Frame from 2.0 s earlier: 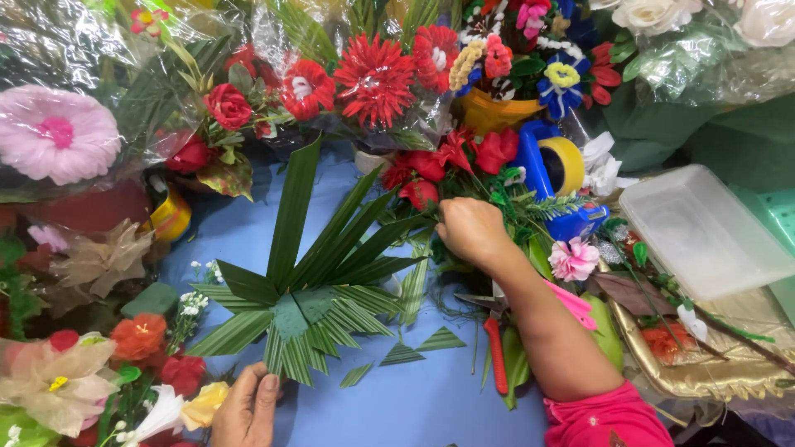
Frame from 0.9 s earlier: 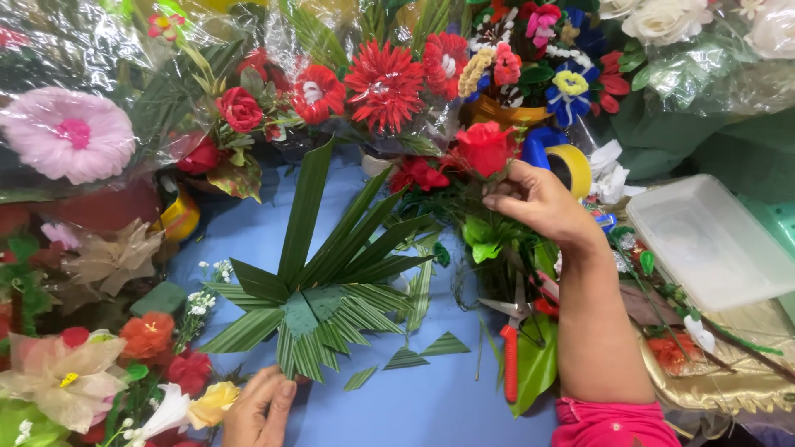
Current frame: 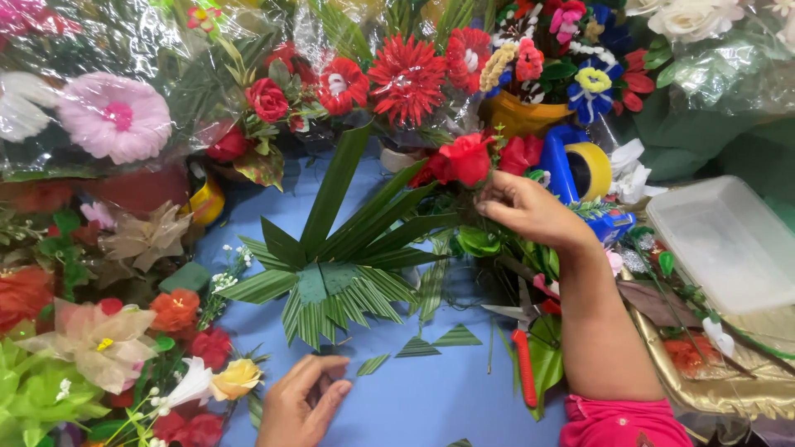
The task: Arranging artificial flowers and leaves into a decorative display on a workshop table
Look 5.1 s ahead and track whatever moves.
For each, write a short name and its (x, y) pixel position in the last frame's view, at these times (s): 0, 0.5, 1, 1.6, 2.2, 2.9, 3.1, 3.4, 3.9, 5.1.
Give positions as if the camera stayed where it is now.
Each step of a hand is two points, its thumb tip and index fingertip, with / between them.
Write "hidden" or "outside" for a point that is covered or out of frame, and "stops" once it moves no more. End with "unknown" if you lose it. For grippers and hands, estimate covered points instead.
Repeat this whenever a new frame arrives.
red artificial rose with leaves and wire stem: (467, 163) (462, 183) (460, 196) (446, 185) (454, 176) (502, 91) (537, 85) (633, 94) (584, 77) (410, 87)
bunch of wispy green fern: (472, 279) (472, 279) (472, 279) (502, 219) (464, 252) stops
left hand: (347, 382)/(348, 362) (428, 317)/(440, 299) (484, 269)/(481, 257) (479, 255)/(482, 254) (487, 247)/(486, 249) (516, 279)/(517, 281) (517, 284)/(517, 287) (525, 286)/(524, 294) (522, 285)/(516, 298) (462, 202)/(467, 185)
right hand: (481, 206)/(475, 202) (475, 227)/(461, 215) (474, 242)/(479, 239) (534, 202)/(533, 192) (497, 299)/(499, 281) (500, 234)/(493, 219) (507, 211)/(519, 214) (575, 168)/(582, 169) (554, 148)/(559, 150) (512, 231)/(499, 206)

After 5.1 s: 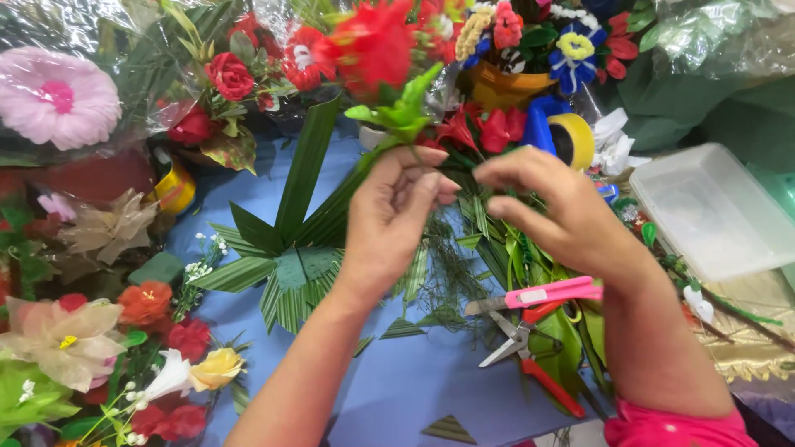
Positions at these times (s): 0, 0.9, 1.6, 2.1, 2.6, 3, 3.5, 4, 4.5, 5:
red artificial rose with leaves and wire stem: (375, 55) (92, 132) (63, 271) (73, 281) (92, 275) (86, 272) (135, 272) (142, 271) (141, 270) (152, 270)
pink utility knife: (542, 294) (542, 294) (542, 294) (542, 294) (544, 305) (481, 281) stops
bunch of wispy green fern: (445, 273) (445, 273) (457, 266) (477, 227) (541, 210) (499, 221) (584, 357) (592, 431) hidden hidden
left hand: (437, 179)/(442, 161) (284, 252)/(298, 229) (234, 324)/(241, 304) (233, 328)/(238, 311) (241, 319)/(246, 305) (231, 322)/(236, 306) (252, 321)/(259, 306) (253, 323)/(260, 307) (246, 315)/(254, 303) (254, 316)/(262, 302)
right hand: (491, 208)/(477, 182) (521, 341)/(517, 286) (459, 276)/(455, 254) (491, 238)/(491, 218) (547, 229)/(567, 213) (539, 239)/(538, 220) (578, 335)/(562, 335) (645, 435)/(643, 429) (521, 368)/(540, 354) (508, 330)/(512, 303)

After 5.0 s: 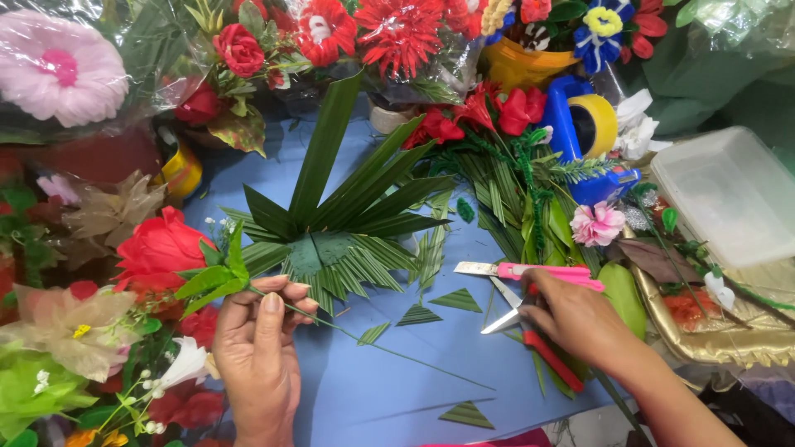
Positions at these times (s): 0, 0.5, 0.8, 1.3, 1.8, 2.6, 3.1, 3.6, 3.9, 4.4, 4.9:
red artificial rose with leaves and wire stem: (166, 253) (186, 248) (201, 246) (209, 245) (211, 246) (228, 245) (235, 241) (233, 214) (267, 155) (291, 171) (290, 174)
red-handled pruning shears: (525, 320) (525, 320) (525, 320) (525, 320) (525, 320) (546, 293) (490, 279) (418, 263) (431, 253) (422, 269) (419, 270)
left hand: (273, 300)/(279, 286) (284, 300)/(291, 284) (293, 299)/(300, 285) (297, 299)/(306, 285) (300, 298)/(309, 284) (310, 300)/(320, 284) (319, 301)/(326, 283) (326, 285)/(334, 271) (341, 247)/(342, 208) (366, 268)/(347, 208) (370, 272)/(346, 210)
right hand: (524, 315)/(528, 287) (514, 240)/(529, 244) (476, 236)/(472, 220) (513, 310)/(516, 278) (533, 379)/(519, 288) (552, 325)/(544, 263) (472, 297)/(462, 251) (418, 297)/(404, 264) (435, 286)/(427, 252) (432, 296)/(428, 266) (429, 289)/(427, 268)

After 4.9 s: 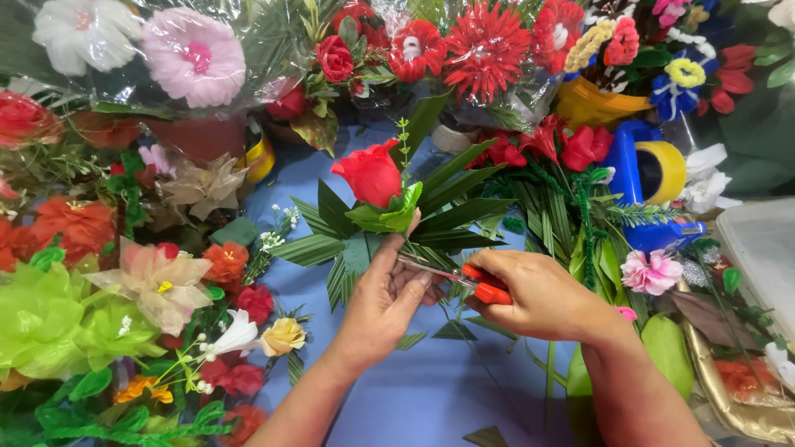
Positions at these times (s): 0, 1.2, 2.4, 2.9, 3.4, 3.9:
red artificial rose with leaves and wire stem: (371, 175) (405, 155) (441, 152) (443, 148) stops
red-handled pruning shears: (472, 284) (464, 281) (465, 287) (459, 290) (456, 291) (451, 290)
left hand: (429, 278)/(415, 216) (434, 283)/(435, 274) (434, 286)/(442, 287) (427, 280)/(430, 285) stops
right hand: (479, 305)/(478, 284) (456, 305)/(466, 280) (461, 316)/(473, 292) (450, 310)/(465, 300) (439, 314)/(461, 305) (443, 309)/(461, 304)

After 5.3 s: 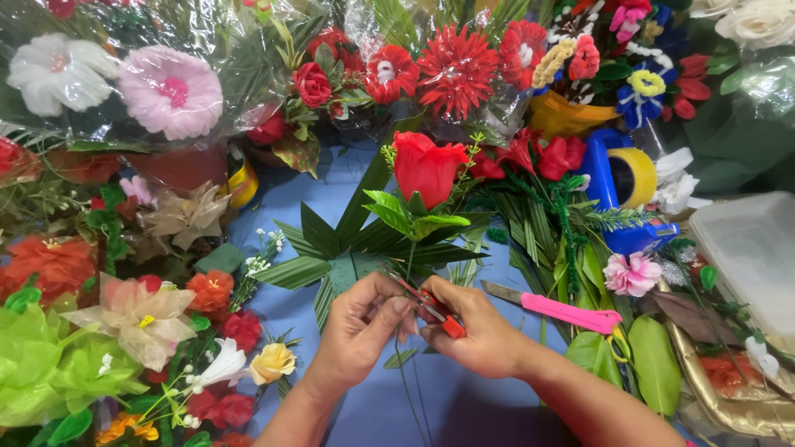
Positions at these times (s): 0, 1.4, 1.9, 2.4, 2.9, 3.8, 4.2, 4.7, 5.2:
red artificial rose with leaves and wire stem: (427, 170) (486, 169) (564, 120) (565, 122) (565, 117) (563, 115) (606, 90) (635, 73) (655, 65)
red-handled pruning shears: (430, 305) (438, 302) (482, 260) (477, 252) (483, 256) (478, 252) (500, 249) (520, 237) (528, 234)
left hand: (405, 301)/(404, 311) (415, 300)/(418, 296) (466, 251)/(469, 255) (461, 241)/(467, 240) (467, 242)/(474, 245) (467, 242)/(475, 241) (485, 250)/(484, 230) (554, 332)/(492, 213) (532, 319)/(481, 210)
right hand: (431, 329)/(434, 323) (422, 316)/(433, 318) (463, 288)/(464, 289) (454, 283)/(457, 282) (466, 279)/(456, 268) (462, 286)/(454, 273) (475, 267)/(467, 248) (489, 256)/(481, 231) (495, 256)/(493, 240)

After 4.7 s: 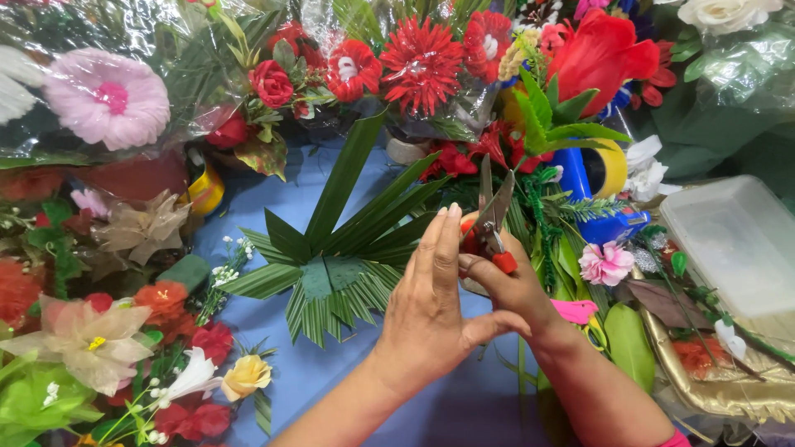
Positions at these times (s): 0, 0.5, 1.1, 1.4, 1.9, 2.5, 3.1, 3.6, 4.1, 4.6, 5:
red artificial rose with leaves and wire stem: (596, 65) (613, 56) (619, 71) (558, 93) (555, 119) (550, 129) (546, 130) (539, 140) (537, 142) (530, 130) (531, 134)
red-handled pruning shears: (489, 236) (496, 234) (492, 253) (469, 255) (463, 259) (459, 261) (452, 260) (447, 258) (468, 250) (492, 226) (476, 243)
left hand: (524, 334)/(456, 215) (504, 320)/(447, 212) (478, 289)/(452, 212) (436, 262)/(440, 233) (432, 263)/(440, 256) (426, 269)/(440, 265) (421, 272)/(434, 258) (423, 267)/(428, 249) (412, 265)/(423, 237) (415, 265)/(430, 237) (411, 255)/(423, 238)
right hand: (459, 257)/(451, 232) (464, 258)/(462, 242) (464, 275)/(467, 265) (447, 274)/(459, 274) (447, 296)/(445, 279) (441, 292)/(439, 276) (432, 285)/(443, 283) (429, 285)/(436, 277) (454, 283)/(439, 254) (471, 251)/(463, 232) (464, 273)/(453, 247)

